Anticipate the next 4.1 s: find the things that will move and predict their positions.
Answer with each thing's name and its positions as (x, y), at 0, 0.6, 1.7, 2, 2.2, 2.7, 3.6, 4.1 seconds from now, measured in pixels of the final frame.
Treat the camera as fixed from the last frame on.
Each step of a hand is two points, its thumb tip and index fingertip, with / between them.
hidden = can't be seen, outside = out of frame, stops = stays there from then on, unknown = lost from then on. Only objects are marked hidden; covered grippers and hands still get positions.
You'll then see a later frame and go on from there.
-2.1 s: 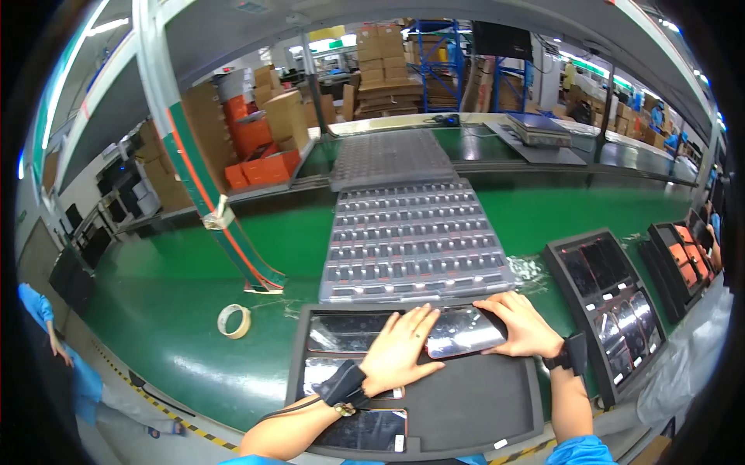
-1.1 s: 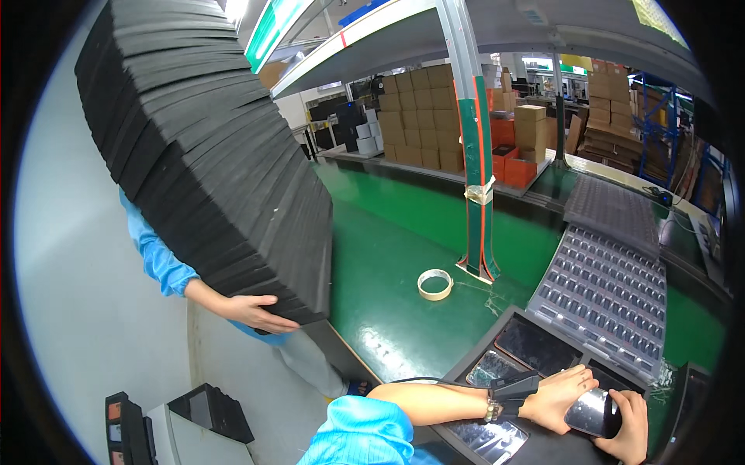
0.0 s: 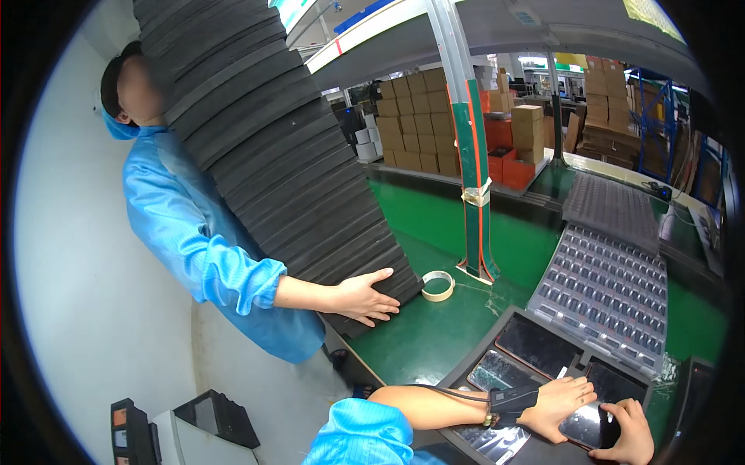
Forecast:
orange-edged smartphone: (589, 425) (590, 436) hidden hidden hidden outside stops
left hand: (557, 437)/(592, 397) (559, 459)/(585, 413) outside/(569, 446) outside/(575, 443) outside/(573, 445) outside/(566, 449) (541, 464)/(559, 445) outside/(605, 454)
right hand: (598, 455)/(607, 407) outside/(609, 422) outside/(579, 450) outside/(580, 450) outside/(581, 452) (648, 397)/(649, 393) (641, 399)/(643, 391) (651, 415)/(653, 406)

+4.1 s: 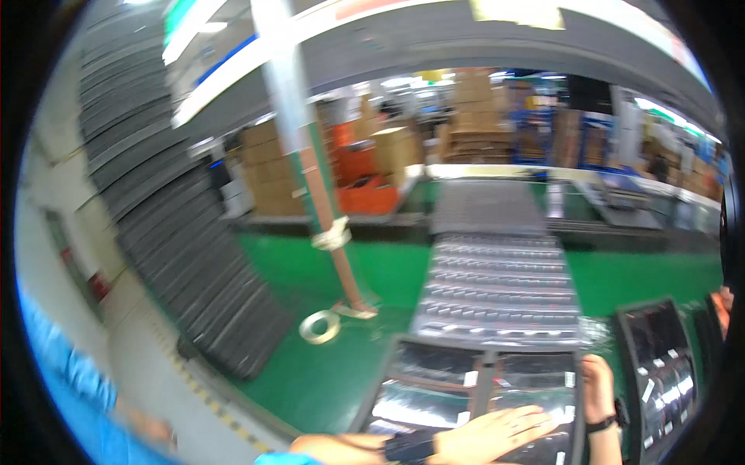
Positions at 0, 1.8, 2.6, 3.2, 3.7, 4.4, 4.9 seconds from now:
left hand: outside/(550, 427) outside (422, 455)/outside outside outside (453, 458)/outside outside
right hand: (588, 368)/(585, 360) (568, 356)/(567, 353) (566, 362)/(565, 358) (567, 359)/(566, 356) stops

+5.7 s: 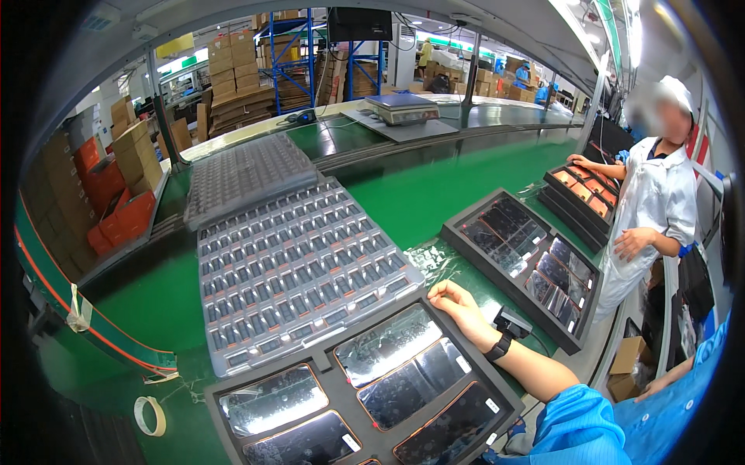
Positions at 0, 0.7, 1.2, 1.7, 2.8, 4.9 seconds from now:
right hand: (433, 300)/(429, 297) (433, 299)/(429, 297) (431, 298)/(427, 296) (430, 295)/(427, 295) (429, 275)/(421, 273) (626, 264)/(624, 265)

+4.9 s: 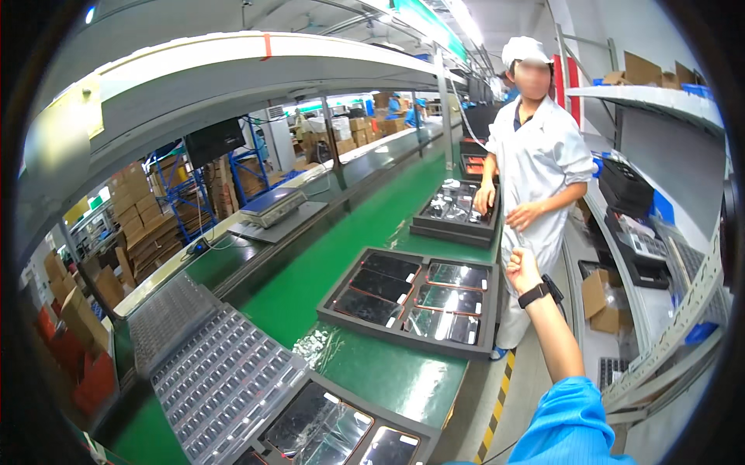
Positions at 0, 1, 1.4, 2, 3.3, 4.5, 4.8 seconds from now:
right hand: (503, 247)/(501, 249) (388, 424)/(386, 420) (398, 414)/(391, 415) (402, 402)/(396, 413) (403, 408)/(404, 412) (395, 398)/(389, 383) (397, 399)/(398, 384)

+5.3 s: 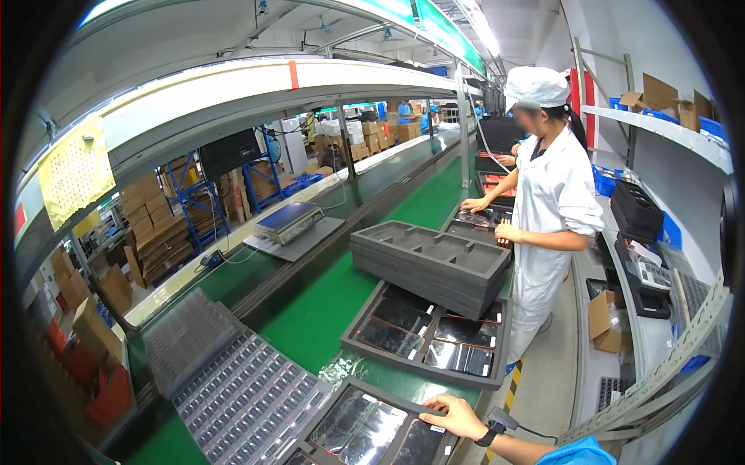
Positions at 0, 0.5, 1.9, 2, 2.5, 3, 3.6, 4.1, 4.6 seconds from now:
black foam tray with phone slots: (338, 453) (338, 453) (338, 453) (338, 453) (338, 453) outside (381, 463) (428, 380) (430, 365)
orange-edged smartphone: (343, 420) (343, 420) (343, 420) (343, 420) (343, 420) (382, 440) (430, 397) (489, 341) (484, 334)
orange-edged smartphone: (376, 436) (376, 436) (376, 436) (376, 436) (376, 436) (405, 461) (444, 432) (480, 374) (477, 362)
orange-edged smartphone: (421, 445) (421, 445) (421, 445) (421, 445) (421, 445) outside (485, 457) (479, 412) (470, 398)
left hand: outside outside outside outside outside outside outside (345, 412)/(355, 403) (366, 394)/(384, 387)
right hand: (421, 417)/(426, 406) (423, 416)/(426, 406) (430, 399)/(429, 387) (430, 399)/(428, 387) (428, 411)/(433, 399) (456, 457)/(465, 447) (506, 433)/(493, 430) (523, 396)/(514, 392) (519, 382)/(505, 385)

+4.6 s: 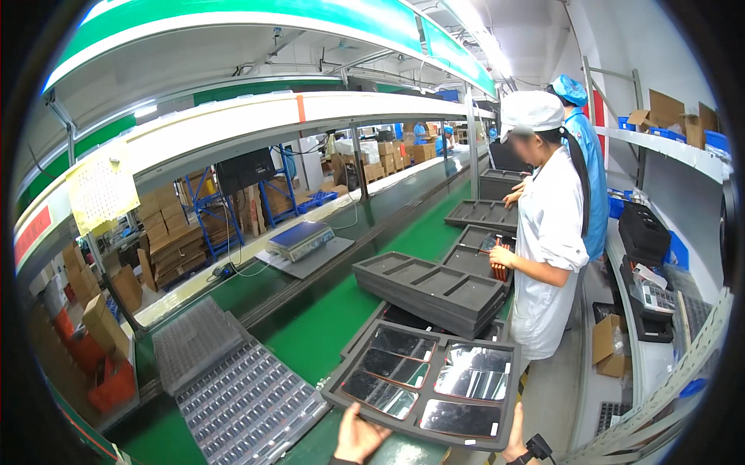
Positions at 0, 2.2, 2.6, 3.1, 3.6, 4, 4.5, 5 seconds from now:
black foam tray with phone slots: (427, 384) (391, 394) stops
orange-edged smartphone: (478, 357) (434, 374) stops
orange-edged smartphone: (471, 384) (432, 395) stops
orange-edged smartphone: (461, 418) (424, 426) stops
left hand: (359, 406)/(378, 401) outside outside outside outside outside stops
right hand: (511, 405)/(496, 408) outside outside outside outside outside outside unknown

